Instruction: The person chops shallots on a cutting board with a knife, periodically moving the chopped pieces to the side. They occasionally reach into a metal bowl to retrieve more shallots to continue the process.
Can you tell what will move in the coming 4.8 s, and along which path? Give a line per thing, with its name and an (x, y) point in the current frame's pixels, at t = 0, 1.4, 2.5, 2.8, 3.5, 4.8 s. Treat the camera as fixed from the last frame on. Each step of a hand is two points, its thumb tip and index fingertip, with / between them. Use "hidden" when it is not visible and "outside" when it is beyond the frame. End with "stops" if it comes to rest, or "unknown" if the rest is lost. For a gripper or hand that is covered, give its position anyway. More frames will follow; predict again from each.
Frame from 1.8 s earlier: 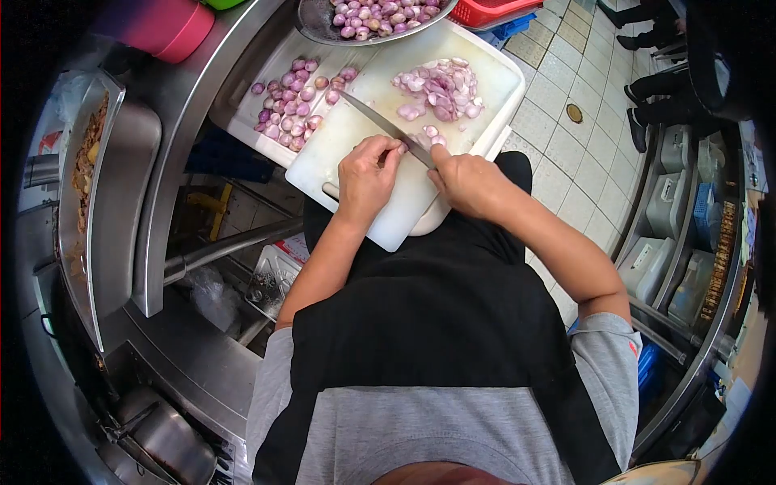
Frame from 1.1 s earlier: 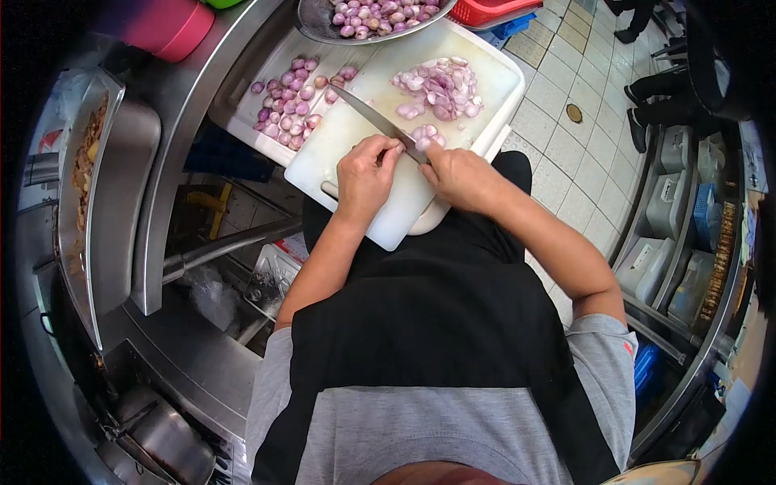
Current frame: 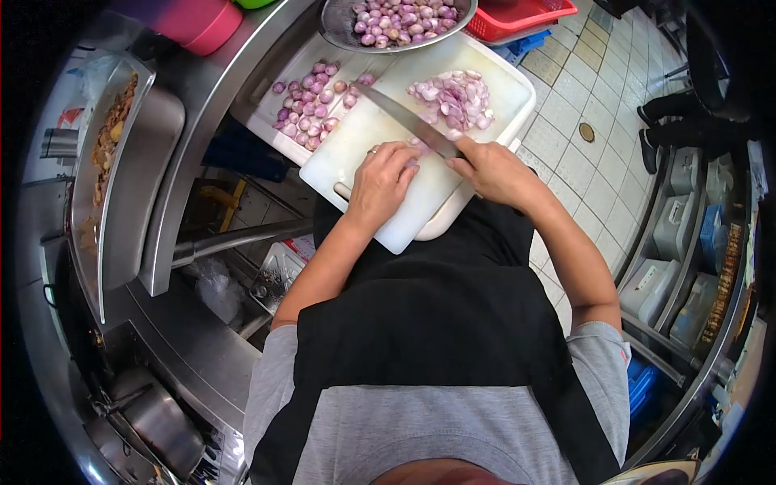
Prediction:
kitchen knife: (412, 122) (412, 147) (403, 142) (395, 139) (403, 146) (399, 146)
left hand: (415, 163)/(414, 156) (402, 161)/(404, 151) (397, 162)/(399, 152) stops
right hand: (450, 162)/(461, 154) (458, 194)/(470, 184) (450, 189)/(465, 179) (436, 182)/(449, 173) (451, 196)/(467, 186) (441, 185)/(450, 173)

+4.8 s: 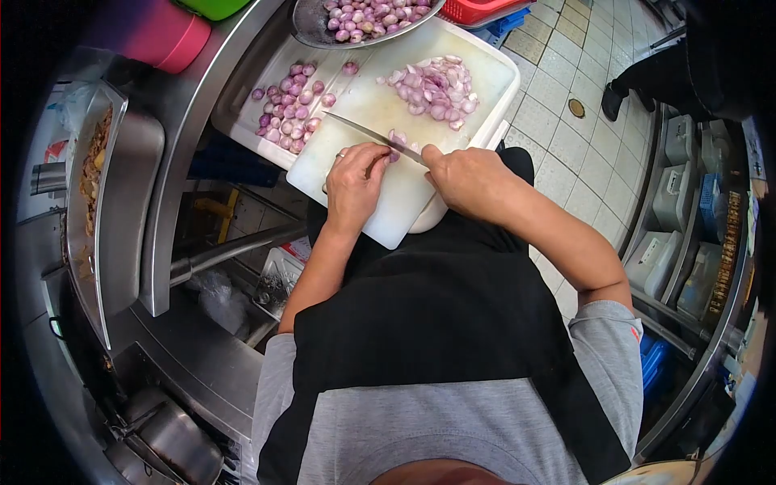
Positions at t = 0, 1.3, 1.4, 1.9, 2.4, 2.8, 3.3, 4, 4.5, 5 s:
kitchen knife: (382, 139) (382, 128) (383, 131) (375, 132) (382, 140) (374, 138) (363, 139) (376, 135) (369, 132) (369, 170)
left hand: (385, 160)/(386, 150) (395, 157)/(392, 148) (392, 157)/(391, 150) (389, 160)/(390, 152) (390, 164)/(389, 156) (388, 165)/(388, 156) (385, 166)/(383, 159) (386, 157)/(386, 148) (383, 155)/(382, 152) (336, 73)/(345, 58)
right hand: (429, 175)/(438, 162) (430, 166)/(441, 153) (430, 169)/(442, 156) (421, 168)/(434, 155) (430, 181)/(441, 166) (424, 177)/(433, 161) (423, 182)/(425, 175) (431, 179)/(440, 165) (417, 172)/(429, 160) (421, 202)/(433, 187)

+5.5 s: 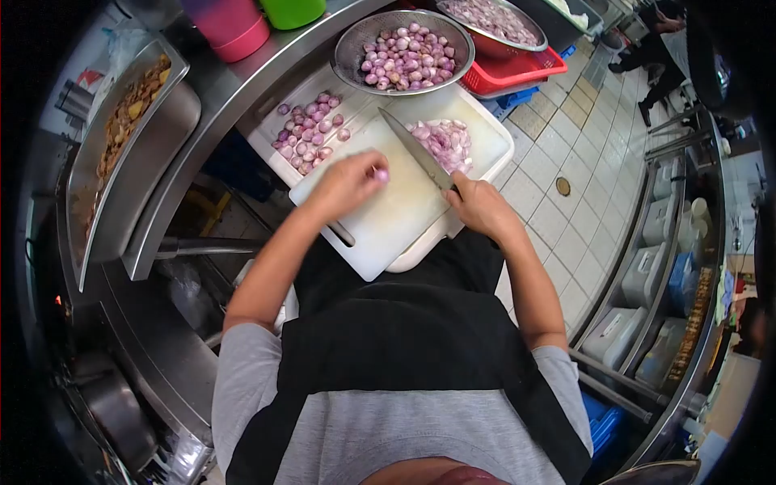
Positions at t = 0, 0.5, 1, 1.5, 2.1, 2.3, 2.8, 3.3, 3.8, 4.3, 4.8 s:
kitchen knife: (418, 152) (392, 176) (383, 171) (381, 171) (387, 174) (387, 178) (386, 178) (383, 176) (389, 182) (381, 170) (384, 177)
peeled purple shallot: (381, 175) (390, 191) stops
left hand: (381, 178)/(381, 168) (383, 195)/(386, 185) (381, 192)/(385, 184) (381, 193)/(384, 183) (381, 192)/(383, 184) (380, 191)/(383, 184) (380, 192)/(382, 184) (381, 193)/(381, 184) (381, 193)/(381, 185) (388, 197)/(387, 188) (380, 199)/(384, 192)
right hand: (445, 194)/(457, 189) (431, 223)/(444, 212) (418, 215)/(431, 206) (416, 214)/(429, 205) (428, 220)/(440, 210) (426, 226)/(439, 217) (426, 226)/(438, 216) (419, 225)/(432, 216) (426, 229)/(439, 220) (415, 211)/(425, 199) (420, 222)/(432, 212)

